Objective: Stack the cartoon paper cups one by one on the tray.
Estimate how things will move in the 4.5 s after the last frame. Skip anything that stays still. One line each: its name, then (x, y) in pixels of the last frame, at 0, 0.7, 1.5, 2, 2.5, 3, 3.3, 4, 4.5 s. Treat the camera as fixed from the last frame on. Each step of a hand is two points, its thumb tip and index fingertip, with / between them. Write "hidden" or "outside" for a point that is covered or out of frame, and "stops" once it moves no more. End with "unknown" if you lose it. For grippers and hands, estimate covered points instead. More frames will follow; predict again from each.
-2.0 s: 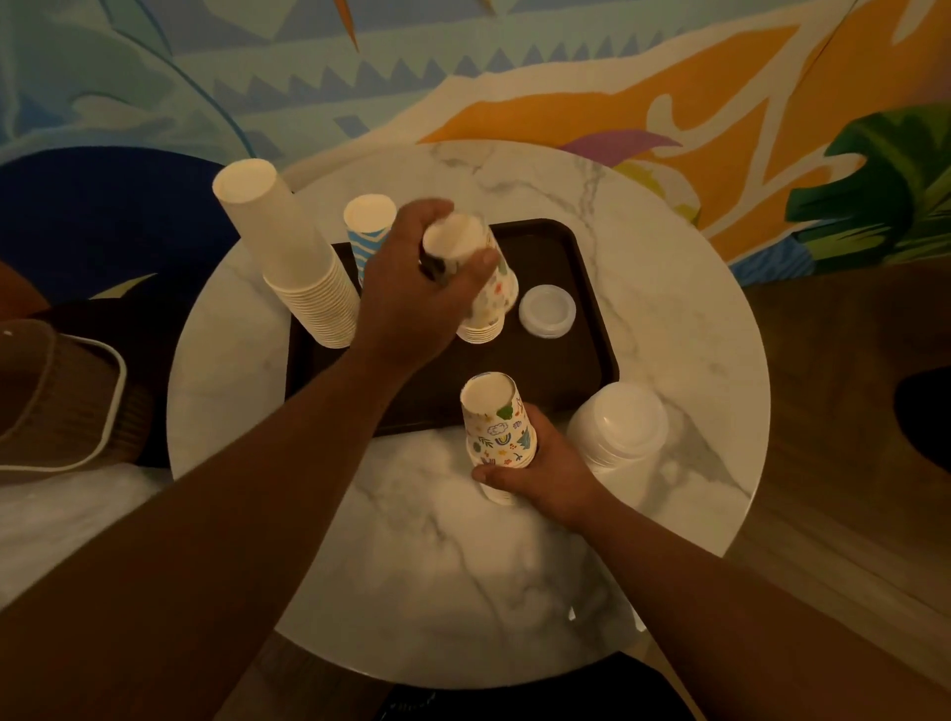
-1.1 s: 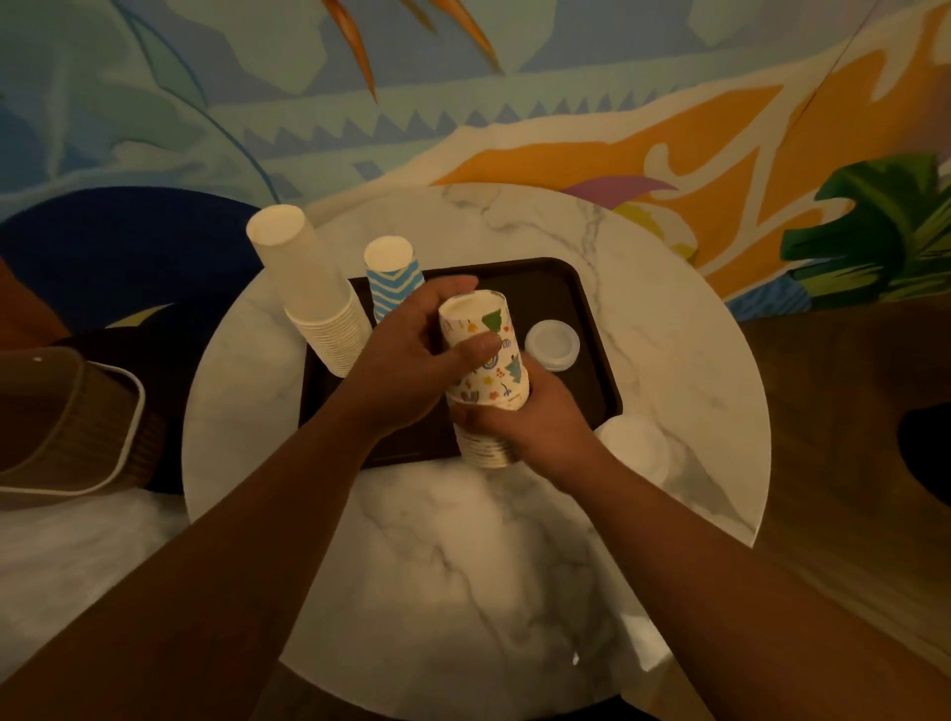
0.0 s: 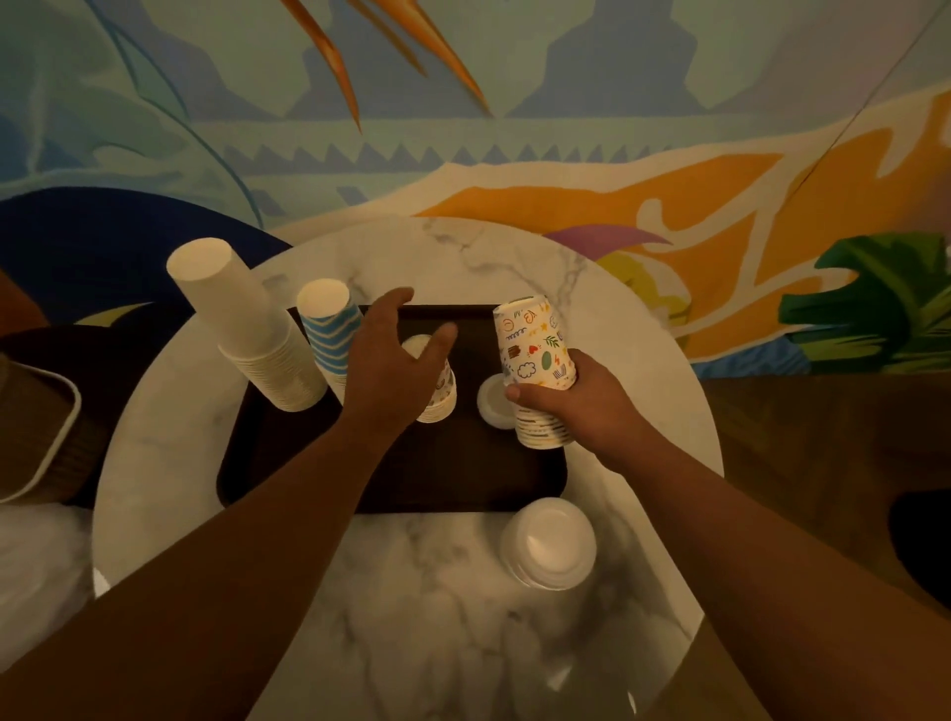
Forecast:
stack of cartoon paper cups: (535, 369) (510, 376) (488, 397) (507, 375) (480, 375) (515, 382) (512, 382) (515, 379) (494, 378)
cartoon paper cup: hidden (406, 301) (423, 390) hidden hidden hidden hidden hidden hidden
cartoon paper cup: hidden hidden (461, 342) (424, 345) (422, 392) hidden hidden hidden hidden
cartoon paper cup: hidden hidden hidden hidden (469, 344) (412, 323) (423, 377) (423, 377) hidden
cartoon paper cup: hidden hidden hidden hidden hidden hidden hidden (415, 291) (425, 393)
left hand: (448, 323)/(405, 283) (420, 282)/(378, 242) (446, 294)/(420, 276) (448, 327)/(400, 282) (457, 306)/(429, 277) (426, 304)/(377, 263) (451, 305)/(412, 270) (426, 263)/(374, 226) (467, 297)/(452, 283)
right hand: (504, 389)/(532, 361) (479, 391)/(515, 367) (453, 408)/(480, 365) (478, 395)/(511, 368) (446, 393)/(475, 341) (486, 397)/(519, 377) (484, 400)/(501, 378) (483, 398)/(515, 372) (464, 393)/(491, 355)

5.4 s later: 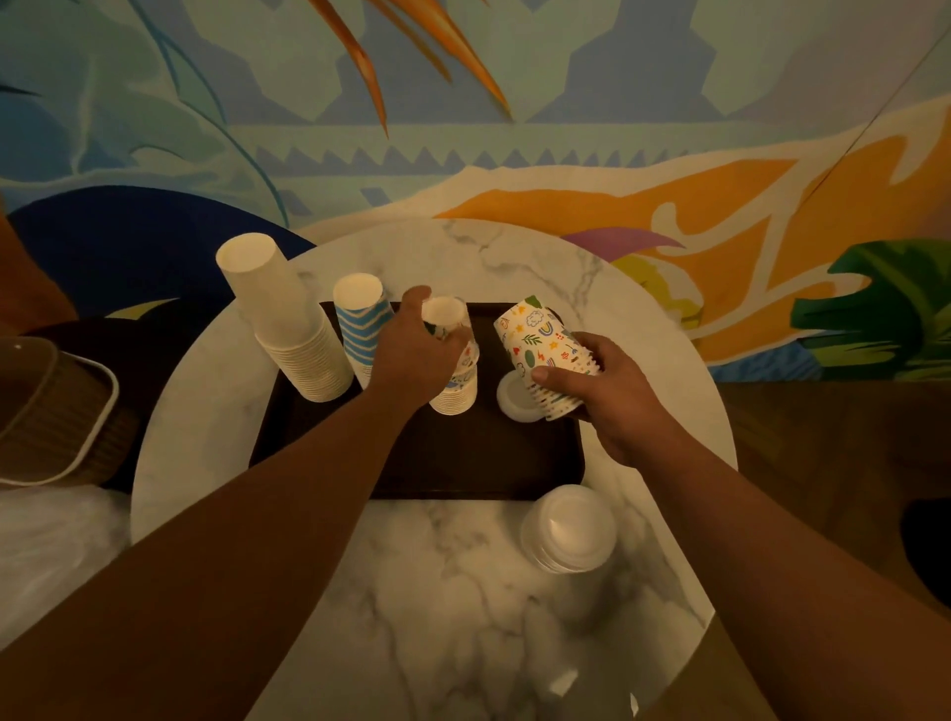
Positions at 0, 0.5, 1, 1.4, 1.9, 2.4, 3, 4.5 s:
stack of cartoon paper cups: (544, 354) (536, 351) (540, 342) (526, 344) (540, 345) (528, 340) (542, 335) (531, 333)
cartoon paper cup: (452, 339) (453, 370) hidden hidden hidden hidden hidden hidden
cartoon paper cup: hidden (489, 300) (453, 343) (456, 377) hidden hidden hidden hidden
cartoon paper cup: hidden hidden hidden (504, 325) (447, 311) (454, 377) hidden hidden
cartoon paper cup: hidden hidden hidden hidden hidden (515, 324) (446, 320) hidden
left hand: (464, 324)/(429, 286) (469, 272)/(454, 267) (457, 336)/(439, 311) (488, 293)/(478, 293) (460, 295)/(433, 268) (489, 285)/(479, 287) (457, 304)/(430, 278) (496, 288)/(481, 287)
right hand: (532, 376)/(557, 341) (507, 355)/(536, 325) (532, 348)/(558, 330) (503, 351)/(534, 325) (536, 349)/(563, 322) (519, 353)/(534, 317) (542, 348)/(563, 316) (538, 340)/(549, 318)

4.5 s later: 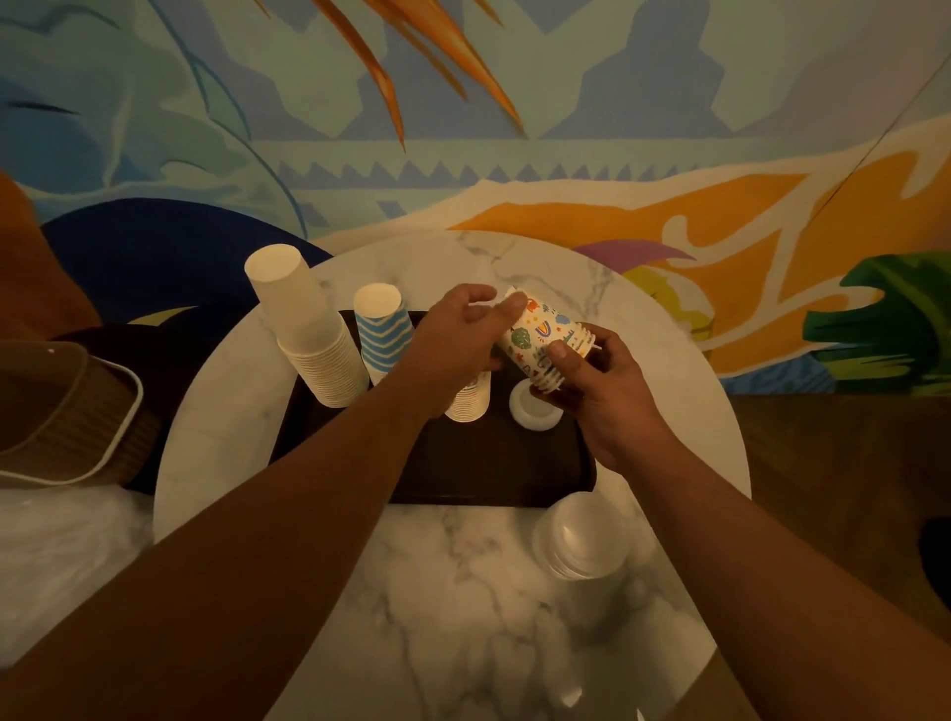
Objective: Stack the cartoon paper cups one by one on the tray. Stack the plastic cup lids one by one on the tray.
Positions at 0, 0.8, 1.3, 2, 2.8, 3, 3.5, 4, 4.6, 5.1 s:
stack of cartoon paper cups: (547, 342) (552, 341) (532, 343) (558, 342) (531, 336) (552, 347) (509, 387) (451, 307) (472, 340) (464, 339)
cartoon paper cup: (535, 333) (470, 348) (468, 375) hidden hidden hidden hidden hidden hidden hidden
cartoon paper cup: hidden hidden (518, 333) (470, 343) (463, 356) (463, 356) hidden hidden hidden hidden
cartoon paper cup: hidden hidden hidden hidden (466, 275) (459, 290) (462, 325) hidden hidden hidden
left hand: (513, 298)/(498, 297) (480, 347)/(465, 316) (496, 297)/(489, 291) (484, 335)/(467, 314) (449, 243)/(431, 234) (468, 272)/(442, 238) (489, 353)/(489, 337) (447, 306)/(425, 264) (472, 340)/(468, 310) (605, 584)/(589, 504)
right hand: (554, 348)/(564, 328) (564, 351)/(572, 339) (536, 344)/(542, 326) (575, 350)/(578, 335) (544, 341)/(554, 332) (566, 359)/(577, 346) (529, 396)/(518, 383) (463, 391)/(508, 367) (479, 375)/(512, 352) (667, 548)/(669, 517)

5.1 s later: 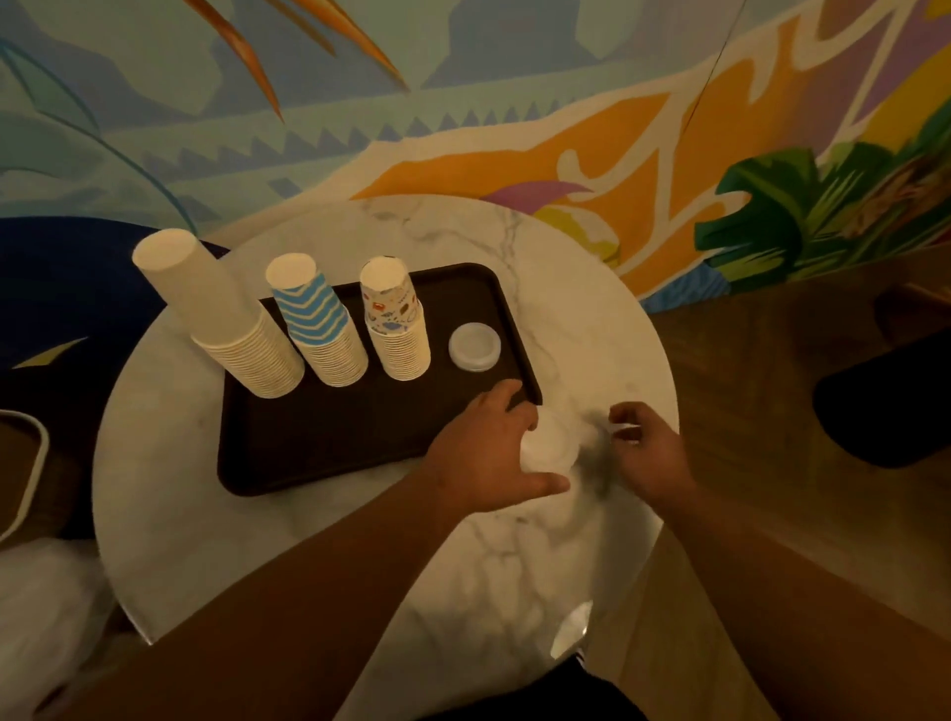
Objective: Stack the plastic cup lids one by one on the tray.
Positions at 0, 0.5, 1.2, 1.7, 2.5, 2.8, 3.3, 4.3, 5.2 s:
stack of plastic lids: (548, 444) (653, 397) (636, 321) (603, 334) stops
clear plastic lid: hidden hidden (608, 329) (484, 330) (484, 339) (476, 338) (462, 336) hidden hidden
clear plastic lid: hidden hidden hidden hidden hidden hidden (525, 326) (530, 347) (530, 347)
clear plastic lid: hidden hidden hidden hidden hidden hidden hidden (504, 315) (483, 334)
left hand: (564, 476)/(537, 416) (612, 424)/(587, 392) (618, 355)/(592, 325) (501, 342)/(477, 318) (505, 352)/(469, 327) (553, 319)/(523, 318) (510, 342)/(504, 340) (519, 342)/(497, 285) (500, 360)/(471, 307)
right hand: (612, 440)/(609, 414) (578, 437)/(593, 377) (567, 373)/(596, 320) (555, 384)/(592, 334) stops

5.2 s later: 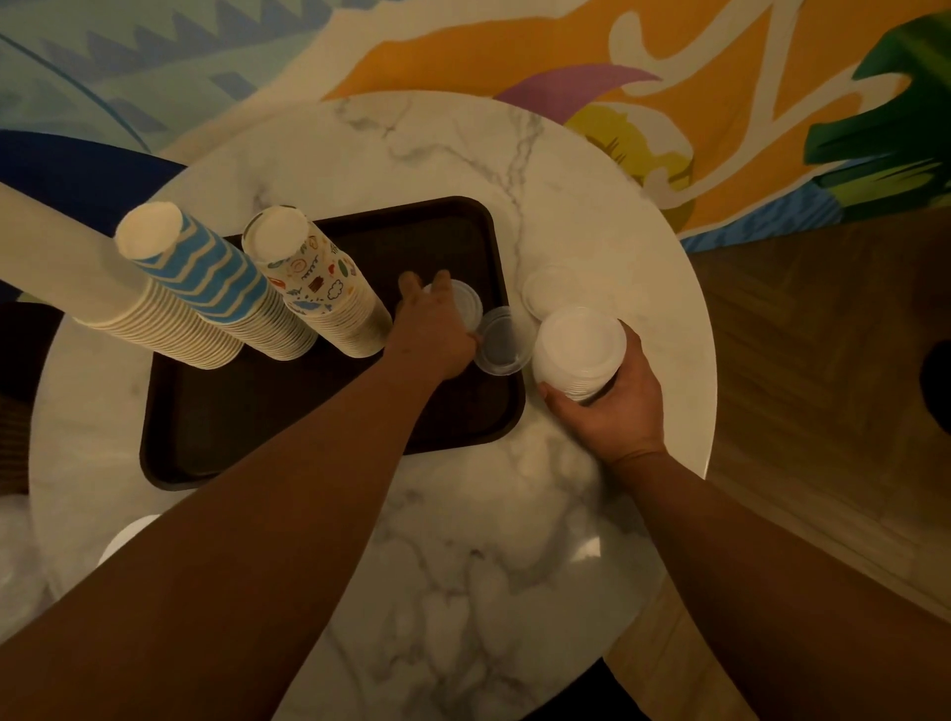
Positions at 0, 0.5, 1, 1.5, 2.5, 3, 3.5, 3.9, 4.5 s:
clear plastic lid: (504, 340) (504, 340) (496, 360) (475, 393) (459, 306) (453, 307) (440, 311) hidden hidden
clear plastic lid: hidden hidden hidden hidden hidden hidden (591, 342) (463, 271) hidden
left hand: (478, 340)/(446, 265) (464, 347)/(441, 265) (520, 386)/(514, 332) (491, 395)/(468, 334) (484, 327)/(457, 265) (479, 317)/(453, 277) (606, 376)/(599, 294) (488, 291)/(455, 233) (517, 284)/(480, 244)

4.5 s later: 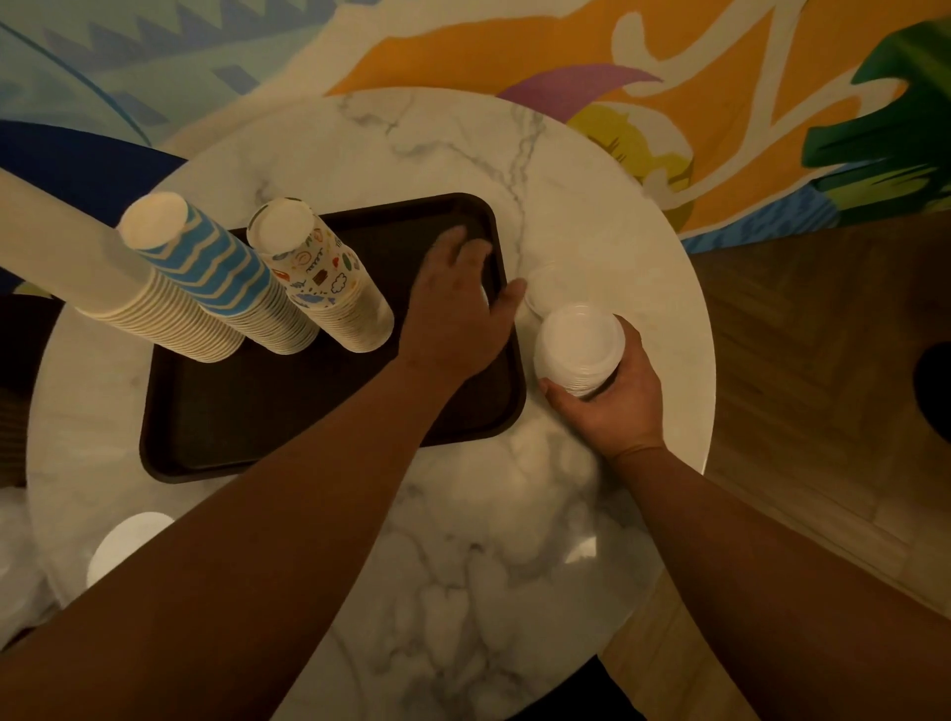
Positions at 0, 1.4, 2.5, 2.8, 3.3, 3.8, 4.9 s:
clear plastic lid: hidden hidden hidden hidden (588, 343) (457, 292) (450, 296)
left hand: (520, 279)/(484, 239) (530, 292)/(494, 264) (487, 318)/(451, 282) (573, 325)/(543, 284) (602, 376)/(582, 307) (483, 303)/(447, 274) (595, 376)/(579, 312)
right hand: (538, 380)/(596, 316) (538, 379)/(597, 315) (538, 381)/(597, 316) (541, 376)/(597, 316) (554, 371)/(597, 317) (538, 382)/(598, 317) (555, 372)/(595, 317)

